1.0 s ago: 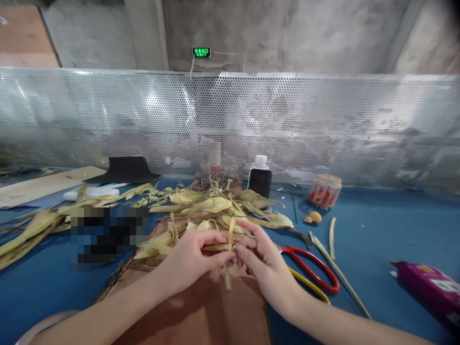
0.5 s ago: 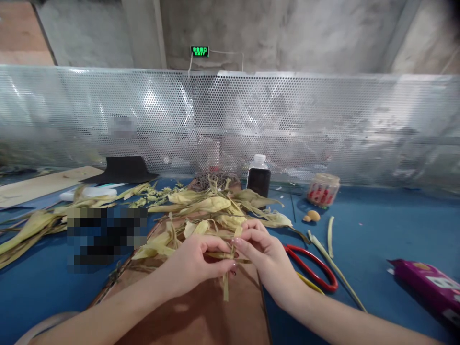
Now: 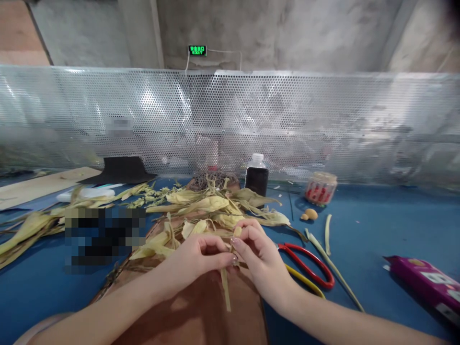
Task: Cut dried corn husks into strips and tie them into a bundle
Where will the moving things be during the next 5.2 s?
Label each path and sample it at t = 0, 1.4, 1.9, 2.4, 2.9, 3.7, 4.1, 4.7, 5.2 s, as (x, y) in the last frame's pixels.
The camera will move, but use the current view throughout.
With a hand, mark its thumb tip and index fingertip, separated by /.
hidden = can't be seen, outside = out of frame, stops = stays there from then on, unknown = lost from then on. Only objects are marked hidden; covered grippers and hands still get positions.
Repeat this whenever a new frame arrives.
small bundle of corn husk strips: (230, 251) (225, 241) (228, 241) (229, 240) (226, 240) (224, 248) (220, 248) (220, 247) (217, 244)
left hand: (236, 259)/(232, 267) (230, 251)/(229, 225) (223, 237)/(230, 224) (222, 239)/(227, 218) (219, 234)/(224, 224) (224, 238)/(220, 248) (220, 233)/(218, 240) (218, 232)/(219, 238) (217, 230)/(220, 236)
right hand: (234, 238)/(239, 253) (224, 242)/(221, 248) (224, 247)/(222, 245) (225, 245)/(223, 251) (225, 245)/(225, 245) (217, 258)/(224, 227) (219, 257)/(223, 226) (220, 257)/(225, 221) (223, 256)/(225, 224)

